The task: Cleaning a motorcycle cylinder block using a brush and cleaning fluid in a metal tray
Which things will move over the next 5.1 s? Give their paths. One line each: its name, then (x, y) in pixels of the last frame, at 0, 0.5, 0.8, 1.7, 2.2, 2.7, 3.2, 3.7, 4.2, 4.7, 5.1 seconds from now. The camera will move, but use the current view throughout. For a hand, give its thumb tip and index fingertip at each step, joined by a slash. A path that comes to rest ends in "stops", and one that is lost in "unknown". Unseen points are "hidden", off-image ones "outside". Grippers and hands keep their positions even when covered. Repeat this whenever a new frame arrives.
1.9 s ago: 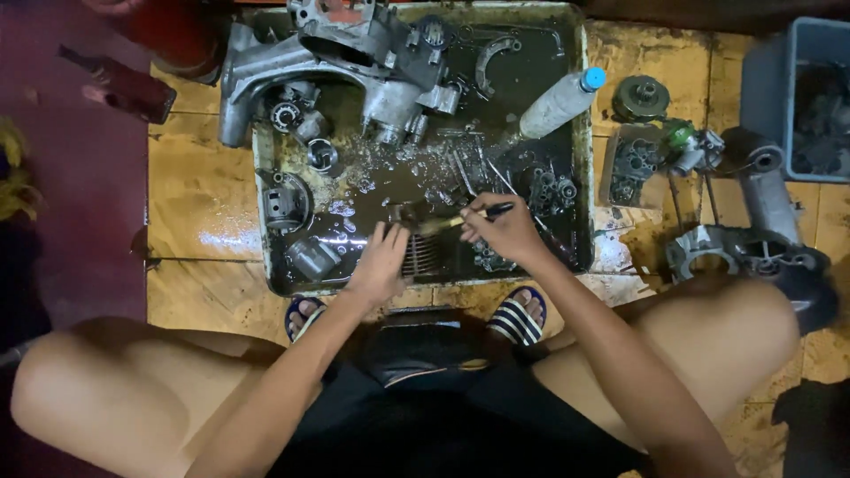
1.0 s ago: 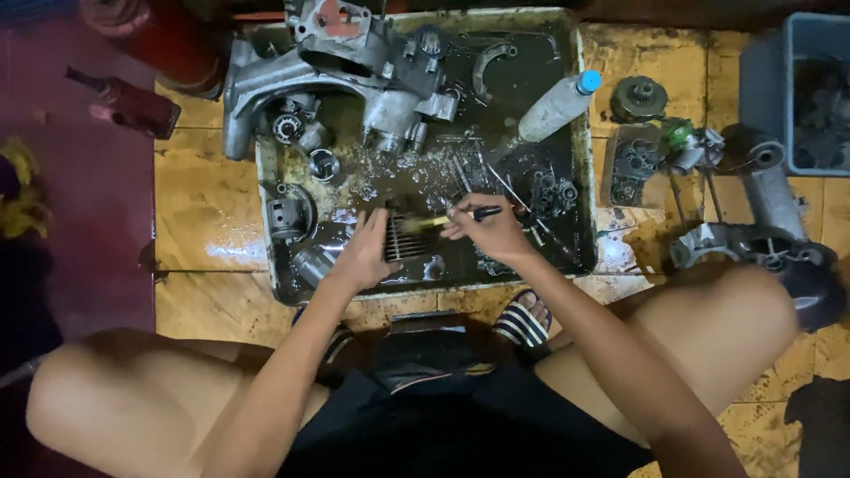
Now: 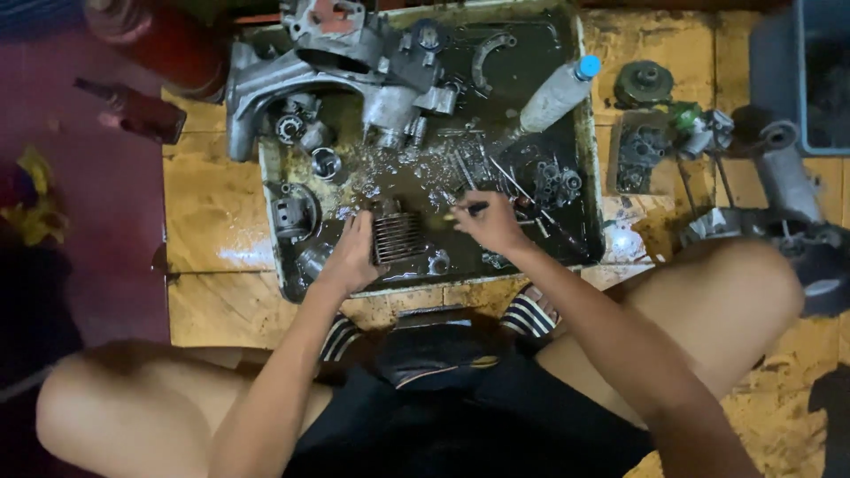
finned cylinder block: (393, 235) (386, 243) (384, 244) (385, 241) (384, 244) (384, 239) (388, 242) (391, 245) (394, 252) (396, 247) (390, 241)
black-handled paintbrush: (461, 212) (427, 223) (427, 222) (447, 214) (410, 215) (445, 214) (419, 224) (467, 202) (434, 215) (441, 211) (433, 220)
left hand: (387, 270)/(374, 228) (363, 278)/(358, 225) (370, 278)/(356, 228) (373, 274)/(356, 230) (375, 275)/(355, 227) (375, 275)/(357, 228) (379, 273)/(360, 226) (374, 278)/(375, 234) (375, 281)/(392, 246) (372, 271)/(407, 240) (367, 277)/(410, 241)
right hand: (455, 211)/(458, 213) (427, 220)/(426, 222) (432, 216)/(429, 213) (445, 215)/(445, 214) (414, 205)/(409, 211) (440, 215)/(442, 214) (425, 215)/(420, 217) (463, 204)/(461, 206) (435, 212)/(433, 211) (444, 220)/(438, 214) (437, 228)/(430, 228)

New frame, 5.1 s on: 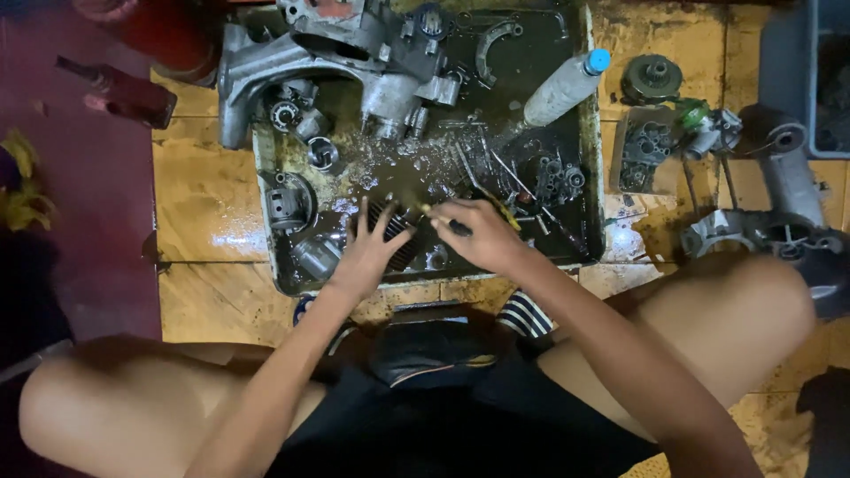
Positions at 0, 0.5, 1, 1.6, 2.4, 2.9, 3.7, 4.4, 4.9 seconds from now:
finned cylinder block: (389, 234) (382, 224) (409, 230) (411, 240) (418, 239) (418, 238) (407, 238) stops
black-handled paintbrush: (434, 215) (455, 235) (456, 222) (451, 229) (454, 245) (470, 215) (474, 224) (454, 217) (476, 201)
left hand: (366, 269)/(410, 234) (351, 265)/(394, 237) (386, 270)/(431, 244) (416, 276)/(408, 203) (413, 274)/(417, 204) (420, 273)/(414, 204) (417, 270)/(409, 210) (415, 272)/(411, 213) (415, 274)/(410, 204)
right hand: (438, 223)/(430, 222) (454, 239)/(451, 231) (455, 217)/(447, 223) (448, 230)/(441, 230) (456, 250)/(451, 251) (467, 219)/(460, 226) (472, 223)/(466, 221) (452, 218)/(445, 222) (468, 205)/(463, 203)

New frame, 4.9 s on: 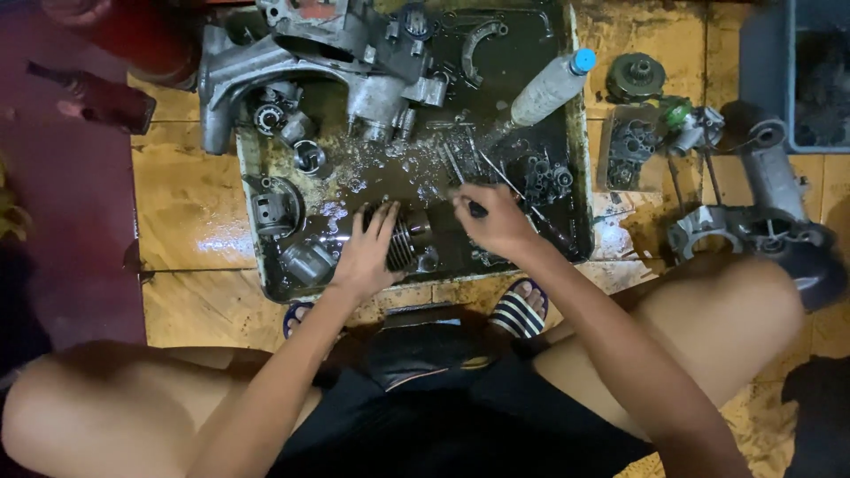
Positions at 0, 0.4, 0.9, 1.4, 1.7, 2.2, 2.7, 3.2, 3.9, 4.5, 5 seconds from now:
finned cylinder block: (394, 239) (395, 238) (396, 238) (393, 235) (391, 238) (376, 228) (376, 232) (366, 230) stops
black-handled paintbrush: (464, 202) (446, 220) (457, 202) (459, 221) (452, 223) (456, 222) (428, 238) (419, 242) (407, 249) (416, 260) (420, 261)
left hand: (403, 276)/(397, 205) (403, 274)/(396, 205) (403, 274)/(398, 205) (402, 272)/(404, 207) (404, 276)/(405, 227) (385, 244)/(351, 210) (373, 242)/(356, 207) (368, 241)/(354, 202) (359, 247)/(353, 200) (363, 244)/(350, 208) (357, 246)/(346, 200)
right hand: (456, 206)/(451, 204) (445, 217)/(434, 222) (453, 197)/(439, 202) (462, 227)/(453, 230) (457, 217)/(450, 230) (457, 212)/(451, 230) (428, 246)/(416, 244) (419, 255)/(412, 243) (416, 262)/(409, 252) (417, 274)/(410, 269) (423, 272)/(417, 268)

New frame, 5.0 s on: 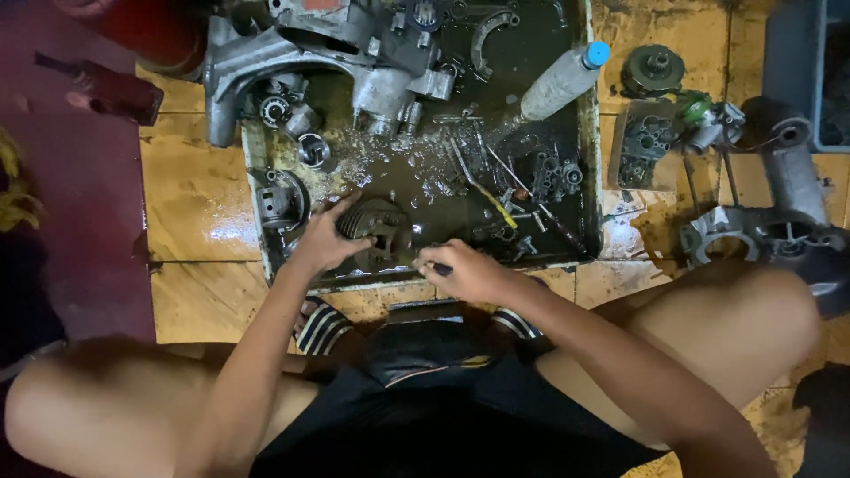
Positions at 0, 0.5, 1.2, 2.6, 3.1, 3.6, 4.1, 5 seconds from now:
right hand: (427, 274)/(421, 269) (422, 272)/(415, 269) (426, 279)/(414, 276) (435, 260)/(431, 261) (421, 269)/(418, 270) (411, 264)/(409, 265) (413, 271)/(400, 264) (428, 266)/(420, 266)

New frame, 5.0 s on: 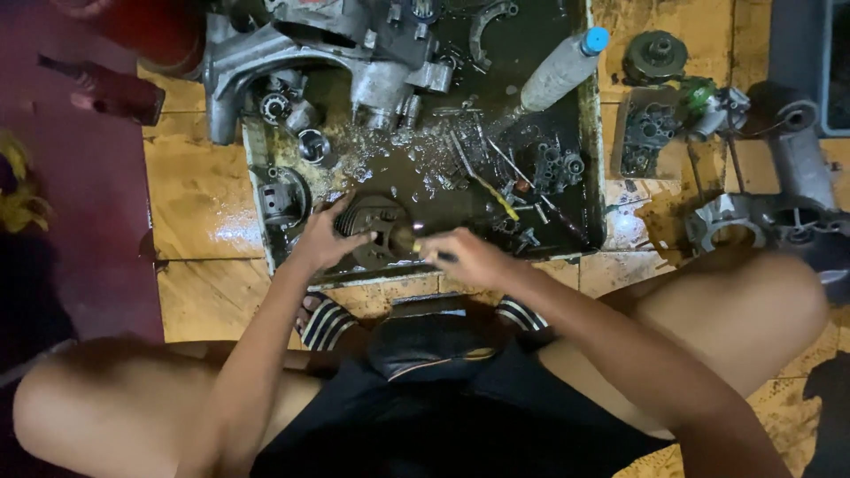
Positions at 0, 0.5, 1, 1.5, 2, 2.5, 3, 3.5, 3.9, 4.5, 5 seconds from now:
finned cylinder block: (373, 228) (373, 231) (374, 236) (376, 237) (377, 236) (382, 232) (383, 229) (382, 231) (384, 231) (388, 227) (390, 227)
black-handled paintbrush: (422, 248) (426, 246) (418, 233) (437, 229) (434, 228) (434, 222) (433, 209) (424, 229) (425, 233) (422, 249) (423, 266)
left hand: (367, 242)/(352, 194) (366, 243)/(350, 196) (373, 253)/(361, 196) (368, 252)/(357, 198) (371, 252)/(355, 199) (390, 242)/(356, 190) (374, 207)/(349, 201) (382, 199)/(365, 187) stops
right hand: (430, 262)/(422, 262) (436, 264)/(423, 265) (423, 244)/(416, 238) (434, 235)/(429, 235) (435, 226)/(427, 232) (435, 222)/(427, 224) (440, 208)/(430, 206) (421, 228)/(414, 228) (429, 236)/(420, 235) (419, 263)/(413, 262) (422, 279)/(418, 279)

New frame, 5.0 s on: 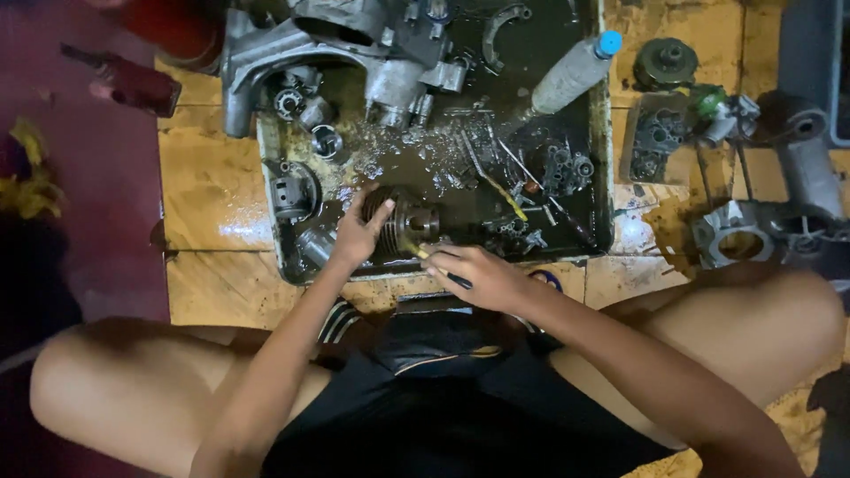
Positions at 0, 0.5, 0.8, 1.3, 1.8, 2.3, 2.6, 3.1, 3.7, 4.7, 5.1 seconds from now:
black-handled paintbrush: (433, 262) (451, 267) (453, 266) (435, 266) (427, 265) (427, 269) (448, 240) (452, 219) (454, 219) (447, 228) (439, 245)
left hand: (394, 199)/(380, 185) (385, 196)/(372, 186) (386, 195)/(371, 184) (383, 196)/(371, 184) (380, 195)/(369, 185) (375, 199)/(366, 187) (377, 201)/(368, 186) (380, 203)/(370, 187) (390, 205)/(379, 187) (408, 212)/(399, 189) (400, 210)/(392, 189)
right hand: (432, 274)/(428, 274) (458, 281)/(446, 276) (461, 287)/(458, 282) (446, 286)/(437, 278) (444, 290)/(440, 285) (437, 286)/(435, 280) (444, 248)/(447, 249) (453, 223)/(450, 223) (458, 219)/(451, 215) (444, 233)/(442, 228) (449, 252)/(445, 259)

